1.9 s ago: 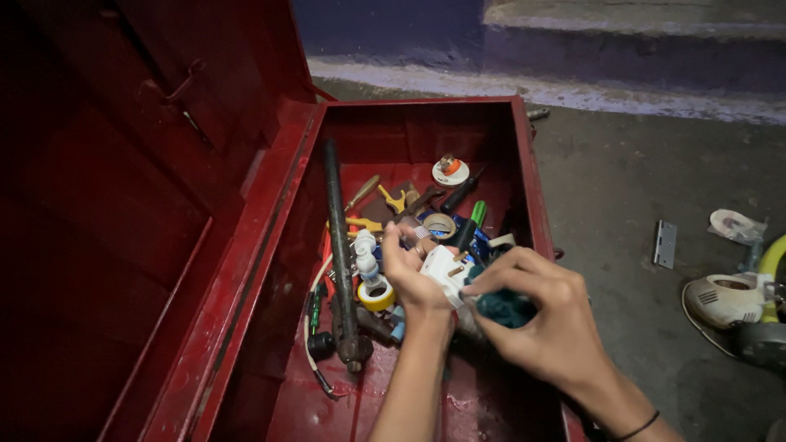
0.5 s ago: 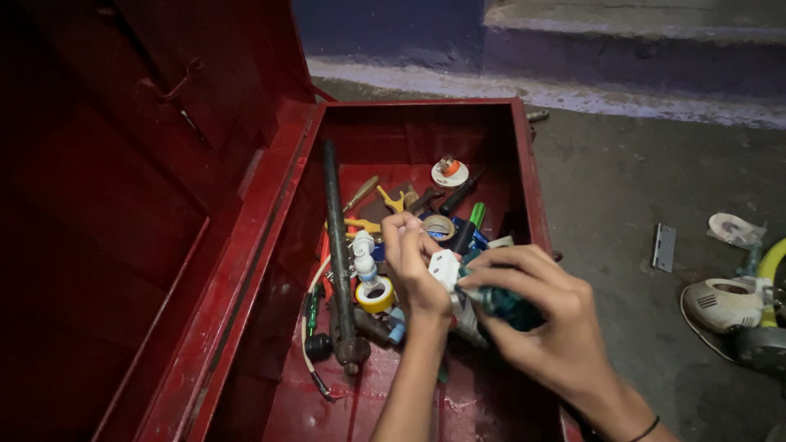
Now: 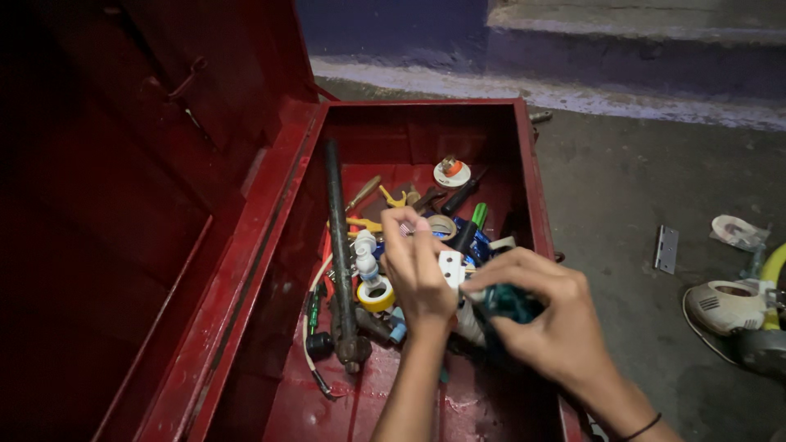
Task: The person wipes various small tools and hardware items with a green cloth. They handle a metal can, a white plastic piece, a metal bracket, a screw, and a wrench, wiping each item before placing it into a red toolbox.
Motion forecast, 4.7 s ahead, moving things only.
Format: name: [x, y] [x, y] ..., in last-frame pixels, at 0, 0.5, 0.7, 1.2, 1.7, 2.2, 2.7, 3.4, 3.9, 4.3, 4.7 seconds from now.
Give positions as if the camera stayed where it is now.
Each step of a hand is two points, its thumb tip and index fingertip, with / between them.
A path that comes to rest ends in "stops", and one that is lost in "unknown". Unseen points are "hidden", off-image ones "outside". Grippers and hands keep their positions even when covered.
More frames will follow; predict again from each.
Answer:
green patterned cloth: [506, 307] [506, 305] [507, 303] [502, 296] [492, 308] [491, 305] [667, 245] outside outside [756, 278] [680, 296]
white plug adapter: [451, 270] [450, 285] [452, 282] [437, 273] [408, 258] [388, 243] [403, 237] stops
flat metal bracket: [666, 249] [666, 249] [666, 249] [666, 249] [666, 249] [666, 249] [666, 249] [666, 249] [653, 245] [667, 211] [598, 220]
left hand: [419, 222]/[423, 221] [417, 218]/[433, 219] [423, 220]/[436, 219] [383, 227]/[401, 221] [341, 265]/[352, 264] [396, 237]/[375, 238] [595, 182]/[586, 159] [657, 248]/[620, 232] [642, 245]/[620, 248] [641, 193]/[624, 207] [565, 211]/[558, 205]
right hand: [498, 313]/[476, 283] [504, 314]/[486, 292] [489, 296]/[488, 281] [480, 281]/[486, 260] [467, 314]/[463, 286] [469, 286]/[471, 259] [694, 181]/[664, 180] outside outside [759, 217]/[727, 221] [683, 241]/[656, 241]

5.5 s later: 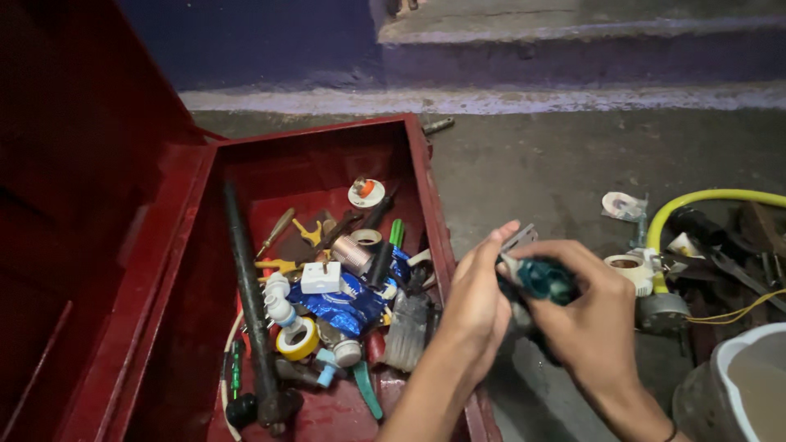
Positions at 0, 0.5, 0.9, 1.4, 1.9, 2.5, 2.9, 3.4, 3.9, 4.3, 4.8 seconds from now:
green patterned cloth: [540, 282] [532, 277] [550, 281] [549, 280] [559, 277] [562, 277] [583, 284] [589, 275] [553, 294] [544, 320] [538, 314]
flat metal bracket: [519, 239] [513, 235] [525, 233] [526, 234] [522, 244] [515, 251] [518, 260] [523, 275] [508, 270] [509, 272] [501, 283]
left hand: [493, 233]/[520, 222] [485, 234]/[514, 220] [478, 228]/[523, 226] [477, 231]/[514, 230] [479, 232]/[513, 233] [478, 229]/[515, 233] [464, 227]/[487, 228] [512, 284]/[483, 226] [518, 293]/[484, 218] [512, 290]/[475, 220] [489, 249]/[460, 227]
right hand: [521, 280]/[521, 248] [521, 275]/[510, 245] [526, 263]/[530, 245] [529, 267]/[528, 247] [555, 266]/[544, 242] [550, 256]/[554, 243] [555, 262]/[556, 248] [588, 284]/[561, 250] [547, 269]/[552, 242] [557, 296]/[543, 257] [550, 312]/[528, 263]

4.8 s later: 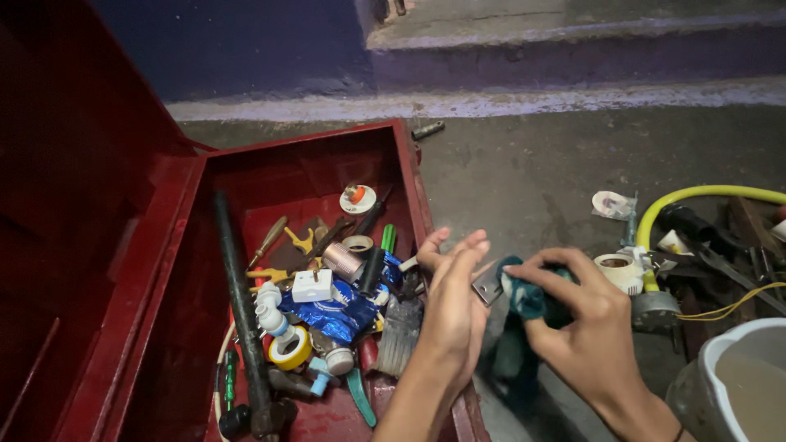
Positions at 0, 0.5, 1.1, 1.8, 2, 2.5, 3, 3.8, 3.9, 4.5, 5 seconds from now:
green patterned cloth: [524, 314] [532, 283] [488, 302] [506, 331] [510, 325] [541, 292] [746, 223] [713, 234] [710, 225] [601, 241] [575, 246]
flat metal bracket: [488, 285] [493, 281] [423, 263] [368, 260] [323, 302] stops
clear plastic tape cover: [615, 206] [615, 206] [615, 206] [615, 206] [615, 206] [615, 206] [615, 206] [578, 209] [569, 209] [506, 210] [434, 211]
left hand: [474, 251]/[447, 229] [493, 265]/[443, 223] [398, 252]/[359, 198] [333, 255]/[301, 222] [292, 283]/[278, 276] [375, 231]/[375, 191] [608, 206]/[604, 199] [581, 226]/[585, 218] [571, 227]/[573, 225] [568, 241]/[596, 238] [427, 210]/[434, 197]
right hand: [537, 312]/[514, 263] [539, 306]/[507, 251] [486, 278]/[475, 255] [493, 290]/[469, 290] [500, 283]/[475, 282] [556, 239]/[531, 235] [755, 170]/[735, 160] [712, 237]/[707, 220] [702, 218]/[704, 212] [596, 239]/[587, 198] [571, 218]/[564, 214]

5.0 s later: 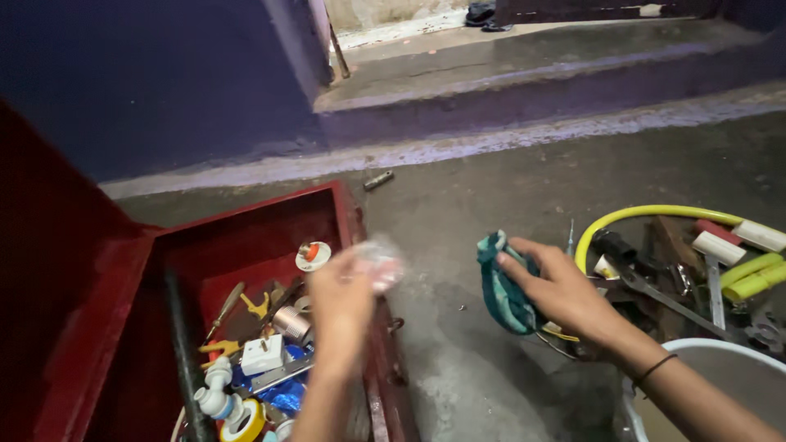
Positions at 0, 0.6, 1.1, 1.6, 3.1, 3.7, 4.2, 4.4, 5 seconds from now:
green patterned cloth: [508, 285] [508, 294] [587, 235] [588, 237] [476, 313] [469, 318] [489, 325] [473, 316] [472, 320]
clear plastic tape cover: [378, 264] [343, 282] [315, 296] stops
white tape roll: [538, 238] [538, 238] [538, 238] [533, 247] [433, 320] [433, 314] [434, 309] [429, 311] [425, 300]
left hand: [369, 265]/[376, 250] [306, 276]/[270, 258] [508, 241]/[494, 227] [536, 265]/[516, 239] [439, 315]/[443, 304] [437, 333]/[444, 315] [426, 314]/[435, 298] [429, 319]/[438, 302] [421, 300]/[423, 284]
right hand: [499, 261]/[497, 254] [492, 271]/[493, 271] [575, 217]/[573, 217] [572, 220]/[574, 215] [457, 304]/[459, 290] [463, 327]/[464, 299] [471, 313]/[467, 311] [462, 310]/[466, 293] [457, 296]/[453, 294]

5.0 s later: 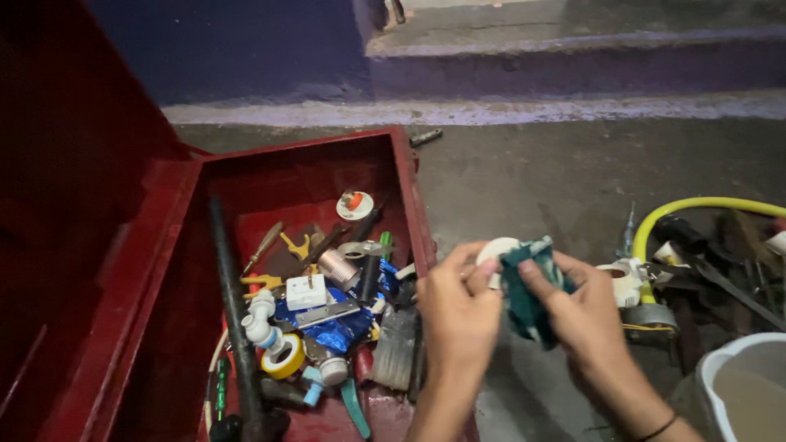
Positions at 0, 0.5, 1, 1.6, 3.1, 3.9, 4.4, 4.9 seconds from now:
green patterned cloth: [533, 291] [540, 277] [538, 293] [510, 283] [571, 280] [722, 237] [722, 245] [673, 267]
white tape roll: [499, 260] [510, 285] [506, 264] [487, 246] [375, 307] stops
small translucent blue screwdriver: [628, 231] [628, 231] [628, 231] [628, 231] [628, 231] [628, 231] [617, 226] [537, 245]
left hand: [488, 261]/[490, 245] [493, 280]/[501, 274] [489, 267]/[479, 252] [467, 255]/[462, 238] [439, 236]/[426, 202] [625, 235]/[591, 227] [595, 251]/[583, 248] [505, 258]/[498, 240]
right hand: [521, 264]/[513, 262] [531, 280]/[530, 258] [529, 274]/[519, 265] [485, 270]/[492, 257] [544, 255]/[545, 271] [702, 216]/[696, 228] [698, 221]/[691, 238] [646, 244]/[635, 251]

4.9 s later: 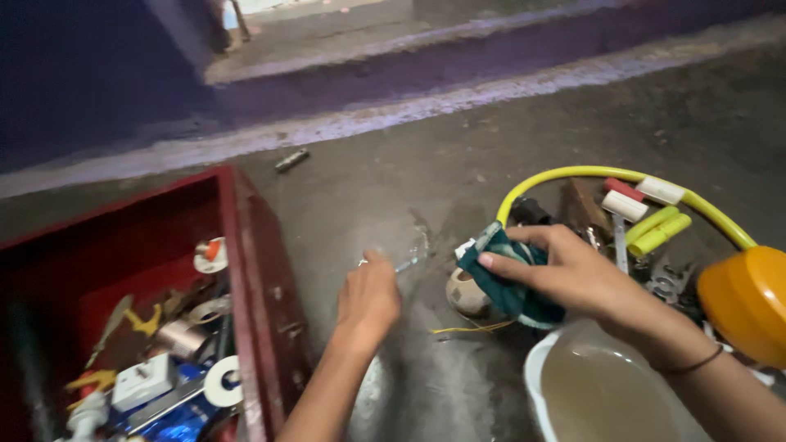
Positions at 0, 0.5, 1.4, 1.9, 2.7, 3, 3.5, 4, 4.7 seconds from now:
green patterned cloth: [510, 275] [432, 328] [390, 337] [414, 337] [388, 349] [394, 340] [391, 358] [400, 358] [401, 359]
small translucent blue screwdriver: [409, 262] [345, 341] [328, 341] [329, 343] [328, 330] [333, 321] [338, 318] hidden hidden
left hand: [384, 280]/[374, 262] [327, 346]/[323, 287] [310, 349]/[299, 297] [330, 351]/[342, 322] [337, 334]/[340, 320] [328, 330]/[335, 315] [328, 335]/[336, 316] [324, 346]/[338, 320] [344, 345]/[343, 331]
right hand: [479, 260]/[480, 261] [409, 313]/[413, 303] [374, 328]/[377, 308] [386, 313]/[391, 301] [351, 355]/[353, 315] [354, 333]/[376, 329] [359, 330]/[355, 316] [363, 328]/[382, 354] [369, 354]/[378, 340]

